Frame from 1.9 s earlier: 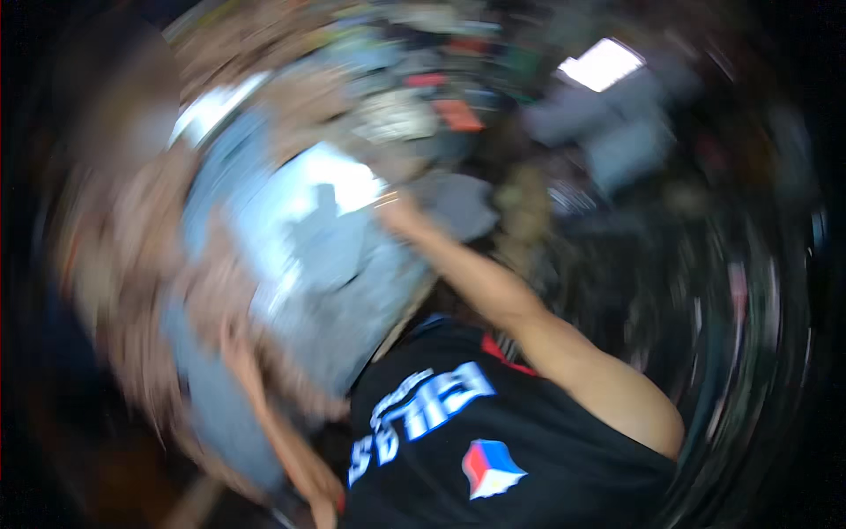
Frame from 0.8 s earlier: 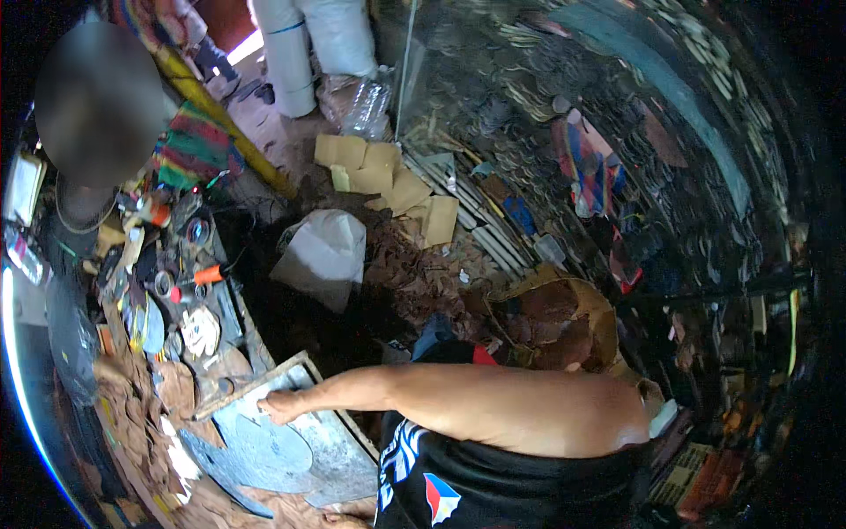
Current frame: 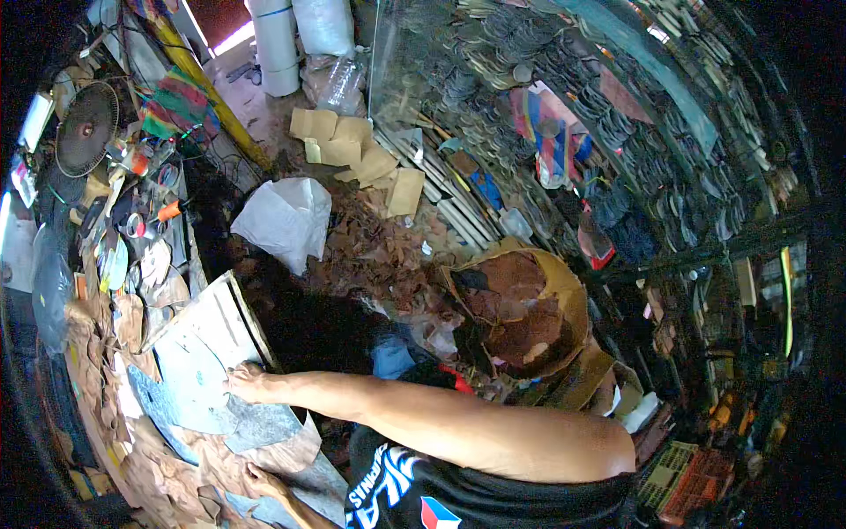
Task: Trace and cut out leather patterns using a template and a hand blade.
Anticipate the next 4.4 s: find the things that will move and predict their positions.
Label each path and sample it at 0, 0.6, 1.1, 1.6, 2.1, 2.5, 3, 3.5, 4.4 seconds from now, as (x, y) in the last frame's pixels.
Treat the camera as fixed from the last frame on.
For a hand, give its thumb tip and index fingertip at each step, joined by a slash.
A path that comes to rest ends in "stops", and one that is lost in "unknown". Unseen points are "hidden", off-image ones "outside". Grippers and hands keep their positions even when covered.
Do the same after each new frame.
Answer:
jagged brown leather remnant: (238, 469) (227, 462) (233, 460) (247, 460) (268, 469) (266, 469) (207, 527) (112, 433) outside
metal hand blade: (230, 381) (231, 378) (232, 374) (259, 375) (255, 375) (258, 372) (262, 377) (259, 370) (243, 354)
left hand: (248, 466)/(245, 465) (241, 451)/(237, 449) (247, 458)/(243, 454) (270, 457)/(270, 451) (317, 464)/(312, 470) (303, 475)/(309, 471) outside (111, 498)/(109, 489) outside
right hand: (238, 394)/(228, 388) (243, 395)/(228, 390) (247, 396)/(231, 384) (262, 382)/(260, 378) (260, 378)/(251, 375) (261, 375)/(254, 373) (266, 380)/(256, 379) (265, 380)/(257, 375) (250, 360)/(248, 359)

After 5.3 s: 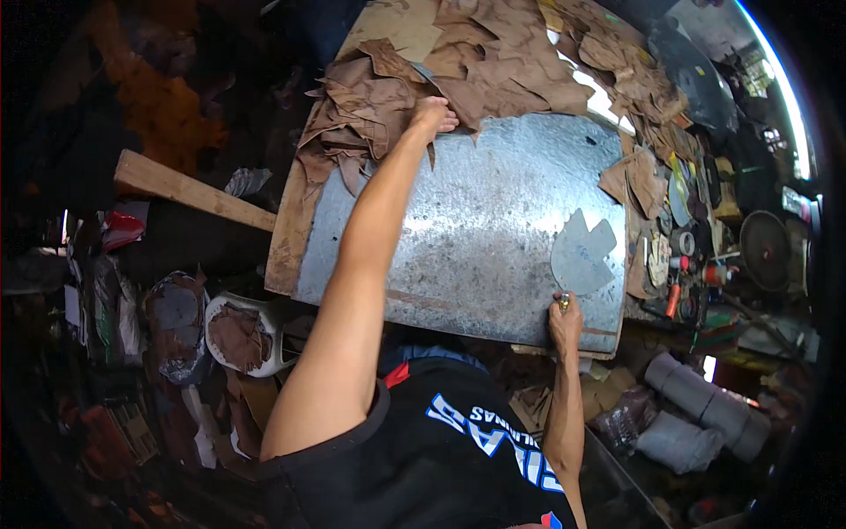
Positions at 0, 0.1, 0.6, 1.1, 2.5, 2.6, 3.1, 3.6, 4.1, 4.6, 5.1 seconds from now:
metal hand blade: (564, 303) (564, 300) (563, 297) (567, 301) (504, 307) (504, 312) (512, 307) (506, 338) (511, 325) (514, 323) (507, 337)
brown leather offcut: (463, 101) (462, 107) (459, 105) (537, 108) hidden hidden hidden hidden hidden hidden hidden
left hand: (446, 105)/(445, 104) (442, 123)/(445, 119) (442, 118)/(452, 112) (528, 82)/(527, 76) (435, 229)/(405, 207) (435, 226)/(405, 204) (439, 216)/(409, 194) stops
right hand: (557, 302)/(558, 295) (558, 303)/(558, 297) (556, 300)/(558, 295) (560, 301)/(561, 297) (528, 239)/(521, 229) (528, 235)/(520, 231) (515, 225)/(513, 225) (507, 239)/(515, 252) (514, 228)/(509, 239) (513, 230)/(506, 236) (507, 239)/(505, 247)

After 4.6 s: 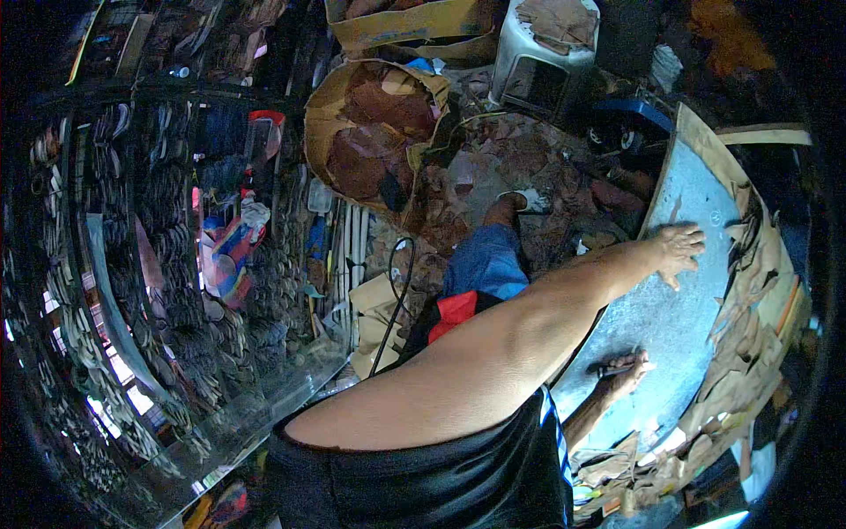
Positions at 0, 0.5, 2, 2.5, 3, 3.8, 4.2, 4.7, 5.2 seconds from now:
metal hand blade: (619, 366) (619, 362) (569, 457) stops
small pointed leather scrap: (630, 441) (630, 441) (630, 441) (645, 412) (653, 321) (721, 301) stops
wide brown leather sheet: hidden hidden (733, 351) (733, 351) (733, 351) (733, 351) (733, 351) (728, 342) (732, 332)
left hand: (674, 287)/(695, 262) (672, 282)/(692, 258) (665, 245)/(687, 227) (658, 244)/(682, 229) (644, 296)/(665, 290) (637, 301)/(659, 295) (637, 301)/(659, 295) (635, 294)/(657, 288) (633, 294)/(655, 289)
right hand: (652, 356)/(640, 344) (650, 351)/(639, 346) (583, 437)/(588, 442) (622, 409)/(631, 403) (620, 331)/(635, 324) (606, 471)/(611, 469) (656, 394)/(657, 391) (700, 397)/(692, 418) (681, 401)/(675, 402)

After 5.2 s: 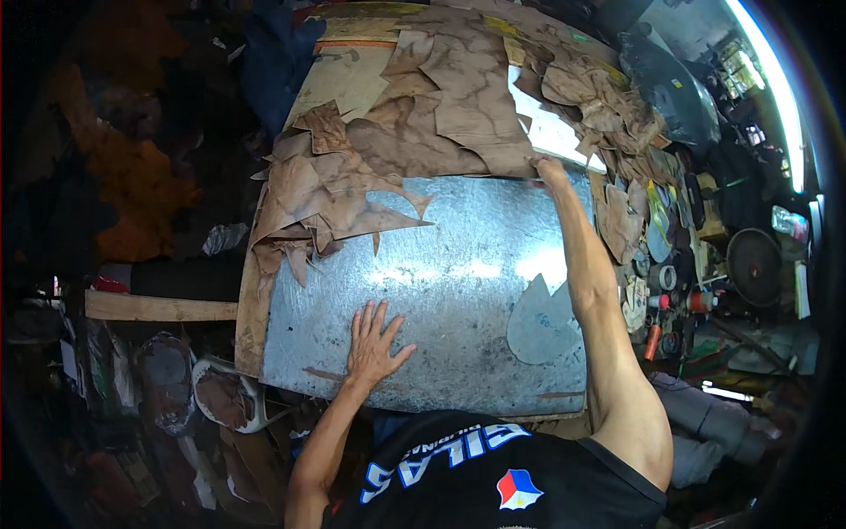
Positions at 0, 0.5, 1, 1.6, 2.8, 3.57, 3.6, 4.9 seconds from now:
gray shoe pattern template: (542, 324) (542, 324) (542, 324) (542, 324) (550, 322) (551, 364) (551, 364) (557, 348)
long brown leather sheet: (473, 93) (463, 97) (500, 184) (469, 322) (466, 326) (465, 314) (466, 313) (457, 300)
wide brown leather sheet: (416, 143) (393, 135) (393, 135) (393, 135) (393, 135) (393, 135) (393, 135) hidden
left hand: (412, 348)/(401, 318) (407, 349)/(395, 318) (410, 350)/(399, 320) (418, 354)/(411, 320) (426, 381)/(417, 357) (431, 342)/(438, 335) (442, 337)/(446, 330) (399, 315)/(384, 295)
right hand: (524, 157)/(529, 158) (497, 120)/(502, 134) (530, 259)/(532, 232) (539, 426)/(529, 417) (551, 335)/(583, 317) (543, 394)/(570, 382) (542, 395)/(569, 383) (539, 388)/(574, 370)

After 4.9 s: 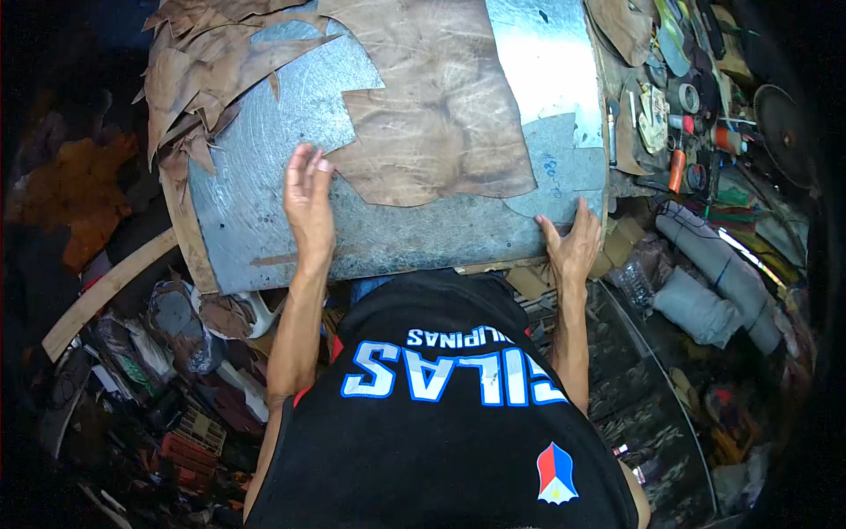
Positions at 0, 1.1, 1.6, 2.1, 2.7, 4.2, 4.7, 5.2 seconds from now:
gray shoe pattern template: (558, 169) (575, 169) (517, 231) (519, 198) (402, 194) (342, 295) (348, 293) (504, 291)
left hand: (327, 163)/(308, 144) (301, 185)/(274, 162) (432, 223)/(420, 175) (345, 217)/(318, 186) (373, 241)/(345, 209) (349, 244)/(346, 219) (355, 238)/(350, 208) (409, 235)/(398, 191)
right hand: (542, 220)/(585, 197) (634, 180)/(656, 160) (570, 207)/(575, 182) (569, 188)/(573, 165) (463, 176)/(463, 154) (376, 351)/(359, 332) (407, 321)/(396, 303) (571, 296)/(572, 274)

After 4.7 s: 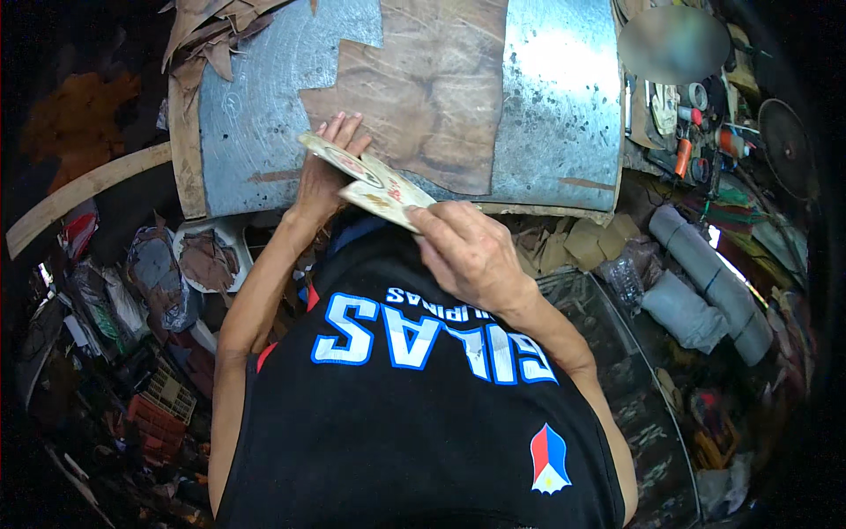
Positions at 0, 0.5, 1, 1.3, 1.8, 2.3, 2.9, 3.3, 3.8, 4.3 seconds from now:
gray shoe pattern template: (373, 185) (544, 207) (563, 154) (560, 125) (554, 124) (554, 116) (471, 124) (452, 125) (455, 116) (491, 108)
long brown leather sheet: (423, 95) (423, 95) (423, 95) (423, 95) (423, 95) (426, 95) (413, 74) (418, 41) stops
left hand: (367, 171)/(367, 137) (424, 172)/(419, 125) (429, 207)/(428, 162) (388, 170)/(367, 132) (366, 145)/(323, 123) (321, 148)/(299, 137) (329, 147)/(316, 131) (399, 156)/(384, 106) (413, 158)/(398, 110) (434, 157)/(430, 109)
right hand: (425, 242)/(419, 214) (593, 240)/(593, 221) (610, 177)/(610, 158) (611, 132)/(608, 115) (594, 106)/(587, 94) (600, 111)/(593, 99) (530, 138)/(529, 123) (506, 145)/(515, 125) (510, 132)/(520, 116) (546, 138)/(547, 127)

